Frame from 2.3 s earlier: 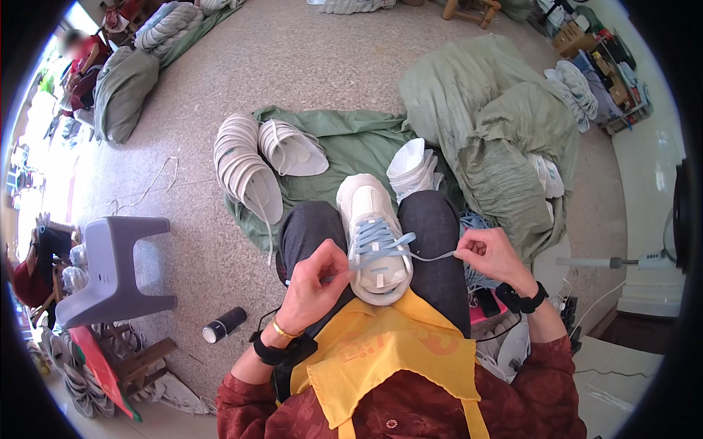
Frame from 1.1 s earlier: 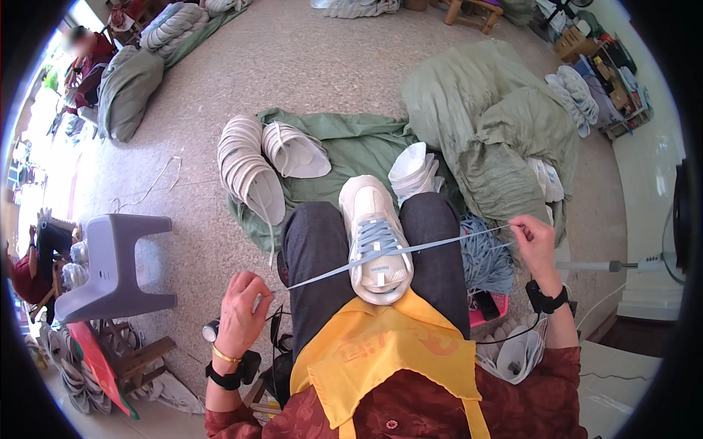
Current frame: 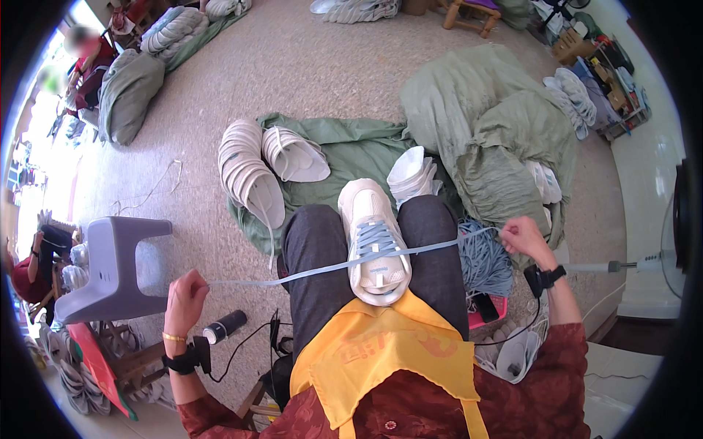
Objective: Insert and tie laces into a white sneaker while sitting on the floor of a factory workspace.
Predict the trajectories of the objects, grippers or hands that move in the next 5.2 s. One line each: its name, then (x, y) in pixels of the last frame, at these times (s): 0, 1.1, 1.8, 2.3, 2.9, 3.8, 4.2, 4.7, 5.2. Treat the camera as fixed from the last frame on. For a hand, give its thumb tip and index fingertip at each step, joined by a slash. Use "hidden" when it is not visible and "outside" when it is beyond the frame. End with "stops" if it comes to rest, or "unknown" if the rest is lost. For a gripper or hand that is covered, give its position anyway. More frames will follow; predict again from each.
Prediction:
left hand: (202, 286)/(197, 285) (340, 276)/(333, 275) (346, 261)/(336, 262) (347, 257)/(339, 259) (352, 261)/(343, 264) (354, 260)/(340, 261) (354, 263)/(346, 261) (354, 277)/(352, 264) (354, 269)/(350, 260)
right hand: (506, 230)/(506, 233) (408, 244)/(409, 241) (403, 249)/(408, 245) (408, 250)/(411, 245) (407, 259)/(411, 251) (416, 262)/(409, 252) (381, 273)/(384, 267) (369, 268)/(367, 259) (393, 263)/(399, 263)

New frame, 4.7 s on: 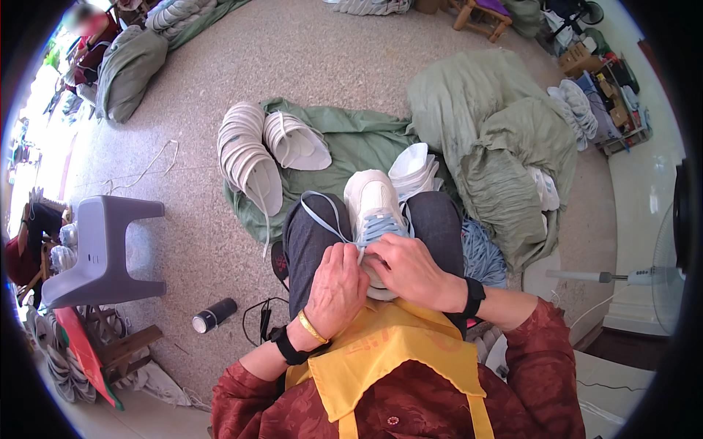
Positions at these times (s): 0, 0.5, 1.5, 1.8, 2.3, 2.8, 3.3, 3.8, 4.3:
light blue shoelace: (379, 227) (381, 233) (384, 242) stops
left hand: (357, 270)/(356, 256) (358, 262)/(356, 252) (320, 280)/(311, 275) (352, 255)/(347, 243) (354, 253)/(349, 248) (344, 256)/(343, 246) (345, 280)/(338, 266) (333, 273)/(329, 272) (303, 281)/(297, 281)
right hand: (372, 262)/(371, 252) (402, 258)/(407, 258) (472, 256)/(475, 248) (408, 257)/(412, 248) (414, 231)/(411, 233) (413, 231)/(413, 231) (431, 245)/(434, 239) (438, 257)/(440, 249) (463, 246)/(462, 240)

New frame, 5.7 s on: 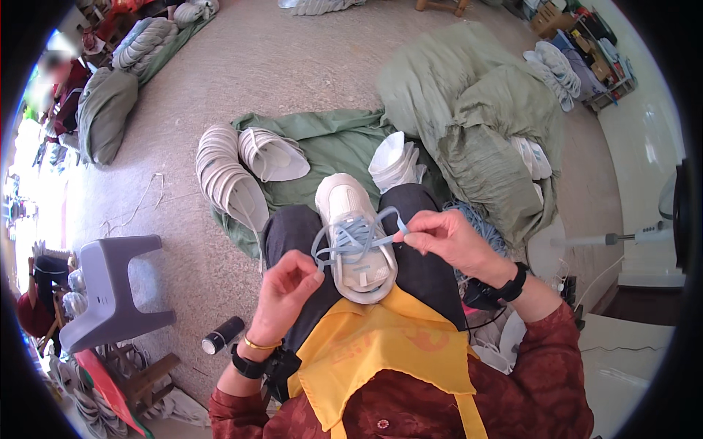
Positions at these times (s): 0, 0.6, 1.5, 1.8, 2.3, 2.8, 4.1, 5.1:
left hand: (319, 274)/(314, 275) (324, 276)/(316, 277) (325, 276)/(318, 276) (330, 269)/(322, 270) (332, 268)/(326, 269) stops
right hand: (408, 239)/(397, 237) (395, 246)/(394, 242) (391, 249)/(391, 245) (396, 250)/(397, 243) (399, 246)/(398, 242) (400, 245)/(397, 241) (399, 263)/(393, 251) (383, 292)/(391, 292)

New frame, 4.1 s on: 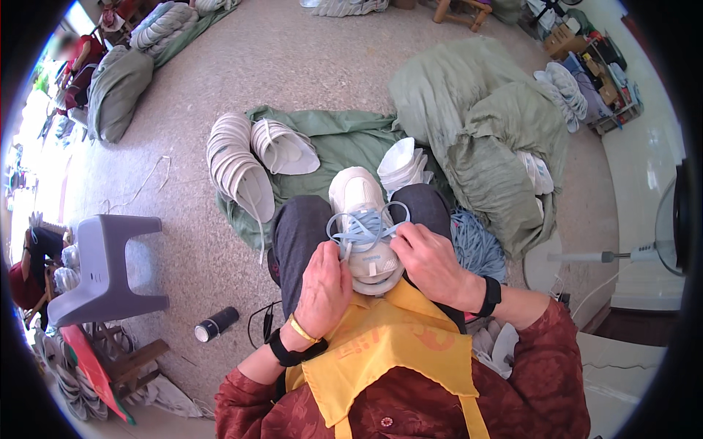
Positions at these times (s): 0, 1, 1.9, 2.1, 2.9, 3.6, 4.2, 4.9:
white sneaker upper: (364, 230) (363, 230) (366, 230) (366, 230) (363, 231) (323, 232) (214, 181) (369, 234)
light blue shoelace: (365, 228) (366, 231) (368, 234) (368, 237) (364, 235) (279, 220) (143, 177) (360, 226)
white sneaker upper: hidden hidden hidden hidden hidden (380, 219) (389, 226) (473, 184)
left hand: (341, 263)/(339, 257) (343, 261)/(336, 258) (342, 251)/(334, 256) (342, 251)/(334, 256) (363, 305)/(360, 289) (326, 298)/(315, 288) (217, 264)/(175, 224) (374, 289)/(374, 272)
right hand: (405, 257)/(400, 245) (389, 284)/(398, 284) (409, 237)/(411, 232) (411, 258)/(413, 252) (397, 249)/(403, 239) (392, 277)/(384, 267) (401, 245)/(411, 222) (486, 214)/(487, 192)

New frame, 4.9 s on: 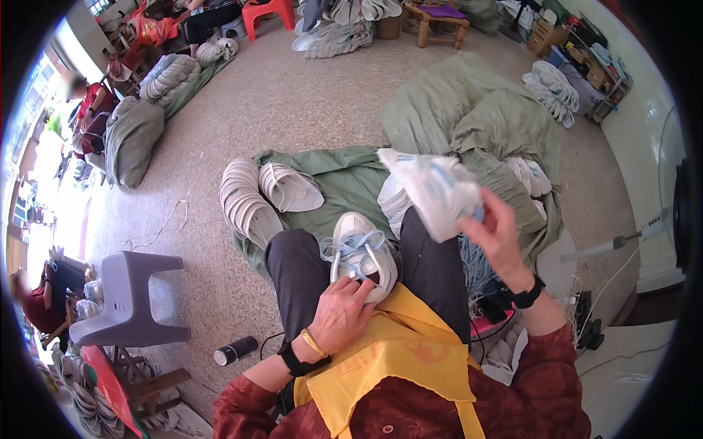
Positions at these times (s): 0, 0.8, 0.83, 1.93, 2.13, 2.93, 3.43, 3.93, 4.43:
white sneaker upper: (435, 193) (358, 249) (358, 249) (364, 253) (363, 253) (359, 245) stops
light blue shoelace: hidden hidden hidden hidden (454, 279) (462, 247) (456, 248) (399, 239) (400, 240)
left hand: (372, 304)/(370, 288) (352, 291)/(338, 277) (353, 289)/(340, 275) (335, 296)/(332, 285) (333, 295)/(331, 284) (343, 282)/(341, 275) (374, 260)/(380, 254) (318, 261)/(320, 282) (281, 256)/(287, 277)
right hand: (460, 220)/(461, 201) (386, 305)/(386, 287) (386, 306)/(386, 287) (463, 282)/(465, 281) (456, 279)/(459, 279) (464, 242)/(462, 247) (383, 282)/(382, 278) (479, 207)/(477, 208) (513, 206)/(511, 209)

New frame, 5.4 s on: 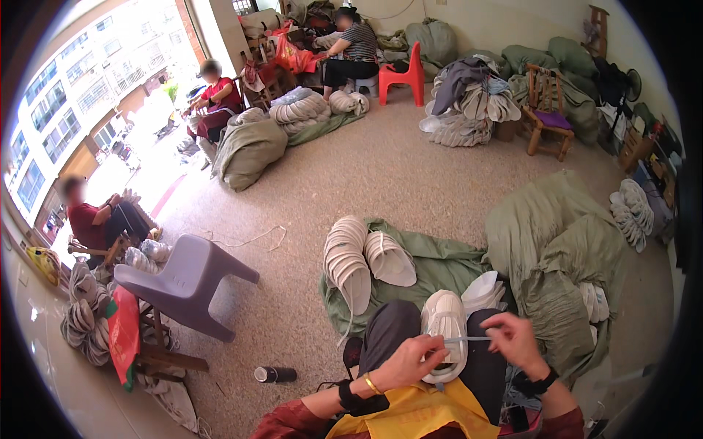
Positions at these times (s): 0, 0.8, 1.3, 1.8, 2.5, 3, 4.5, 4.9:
light blue shoelace: (467, 339) (503, 317) (499, 325) (496, 333) (493, 335) (504, 323) stops
left hand: (445, 352)/(438, 352) (437, 348)/(429, 340) (430, 350)/(423, 341) (430, 356)/(424, 345) (424, 364)/(420, 353) (431, 349)/(421, 342) (436, 332)/(431, 316) (436, 333)/(432, 315)
right hand: (493, 332)/(489, 327) (534, 303)/(534, 305) (465, 352)/(469, 348) (460, 370)/(460, 363) (463, 374)/(462, 369) (460, 338)/(464, 337) (458, 327)/(460, 332) (455, 328)/(458, 330)

